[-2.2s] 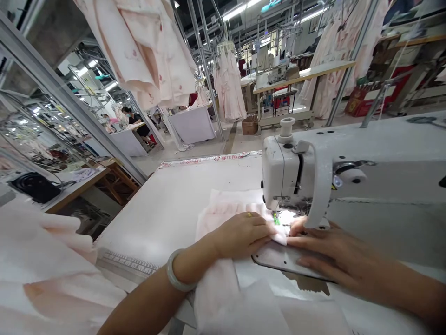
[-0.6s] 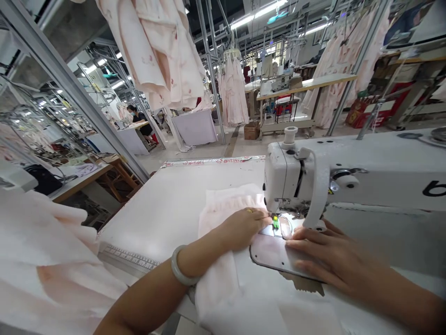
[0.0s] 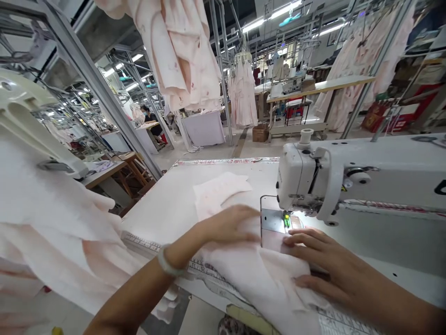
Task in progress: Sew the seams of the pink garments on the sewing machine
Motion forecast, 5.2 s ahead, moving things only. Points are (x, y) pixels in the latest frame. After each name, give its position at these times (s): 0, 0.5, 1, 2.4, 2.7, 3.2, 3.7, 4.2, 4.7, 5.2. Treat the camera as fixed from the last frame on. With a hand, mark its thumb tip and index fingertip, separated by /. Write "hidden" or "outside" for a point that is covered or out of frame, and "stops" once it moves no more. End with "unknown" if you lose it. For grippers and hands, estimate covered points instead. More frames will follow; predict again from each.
small pink ruffled fabric piece: (240, 251) (243, 258) (249, 256) (249, 244) (251, 244) (248, 240) (247, 233) (246, 233) (246, 226) (246, 224)
left hand: (260, 241)/(264, 216) outside (290, 243)/(274, 247) (275, 235)/(286, 233) (275, 232)/(285, 232) (280, 247)/(286, 248) (287, 241)/(286, 232) (277, 233)/(288, 233) (277, 229)/(287, 229) (272, 226)/(284, 225)
right hand: (293, 279)/(282, 259) (296, 251)/(304, 259) (294, 252)/(289, 230) (315, 243)/(294, 245) (316, 241)/(296, 243) (319, 242)/(292, 240) (310, 241)/(296, 237) (308, 245)/(292, 243) (307, 244)/(294, 235) (308, 238)/(299, 230)

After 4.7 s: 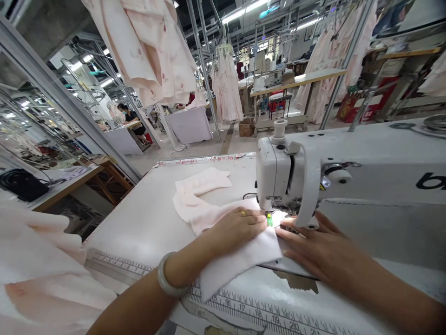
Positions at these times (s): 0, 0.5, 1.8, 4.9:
small pink ruffled fabric piece: (226, 231) (227, 228) (239, 268) hidden
large pink printed garment: (40, 270) (40, 270) (40, 270) (124, 269)
left hand: (259, 230)/(269, 229) (253, 227)/(266, 225) (266, 270)/(260, 234) (223, 252)/(223, 261)
right hand: (287, 247)/(275, 237) (289, 237)/(280, 229) (278, 268)/(260, 244) (238, 293)/(203, 266)

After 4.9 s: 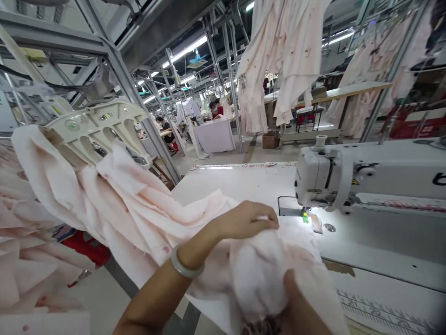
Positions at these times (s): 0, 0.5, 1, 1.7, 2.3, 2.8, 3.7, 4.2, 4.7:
large pink printed garment: (195, 233) (234, 240) (238, 227) (244, 218) (240, 214) (238, 217) (240, 219) (246, 223) (257, 222)
left hand: (277, 224)/(277, 231) (300, 190)/(293, 189) unknown

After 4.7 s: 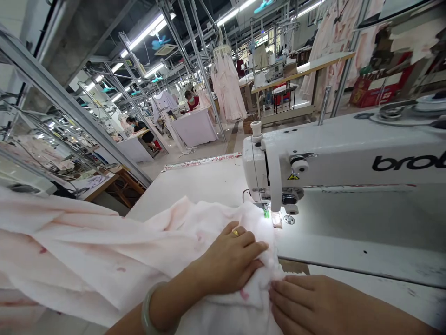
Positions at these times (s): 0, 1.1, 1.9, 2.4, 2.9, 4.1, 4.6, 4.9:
small pink ruffled fabric piece: hidden hidden (266, 284) (264, 284) (267, 289) (266, 278) (272, 296) (272, 289)
large pink printed garment: (167, 256) (168, 248) (167, 241) (167, 241) (168, 240) (168, 235) (171, 239) (168, 241)
left hand: (261, 263)/(268, 249) (261, 267)/(267, 246) (257, 236)/(255, 226) (249, 241)/(263, 234) (259, 244)/(269, 244) (262, 218)/(262, 225) (265, 246)/(275, 236) (268, 250)/(275, 233)
right hand: (285, 317)/(269, 316) (283, 295)/(268, 295) (277, 251)/(260, 237) (284, 265)/(276, 272) (288, 274)/(277, 281) (283, 257)/(264, 245) (285, 265)/(273, 271) (286, 238)/(266, 225)

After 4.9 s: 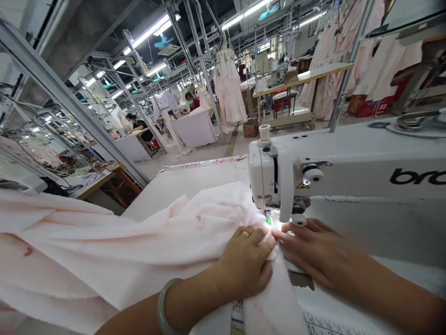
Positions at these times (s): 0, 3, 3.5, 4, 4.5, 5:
large pink printed garment: (164, 247) (141, 272) (137, 278) (148, 269) (158, 249) (161, 250)
left hand: (269, 260)/(276, 242) outside outside outside (269, 261)/(267, 269) (270, 254)/(274, 237)

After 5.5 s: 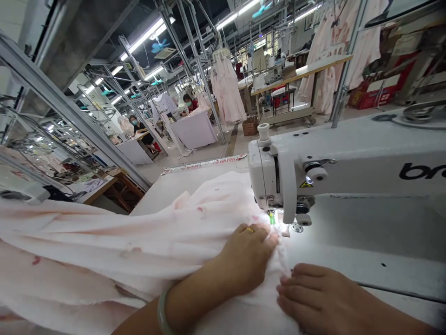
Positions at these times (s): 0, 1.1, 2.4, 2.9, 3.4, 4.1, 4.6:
small pink ruffled fabric piece: hidden (299, 310) hidden hidden hidden (270, 292) (268, 298)
large pink printed garment: (164, 247) (177, 232) (202, 234) (197, 233) (195, 237) (176, 225) (173, 228)
left hand: (266, 251)/(278, 237) (259, 237)/(269, 238) (23, 205)/(35, 223) outside (182, 257)/(188, 243) (258, 233)/(254, 242) (271, 235)/(258, 245)
right hand: (294, 300)/(274, 309) (282, 244)/(277, 257) unknown

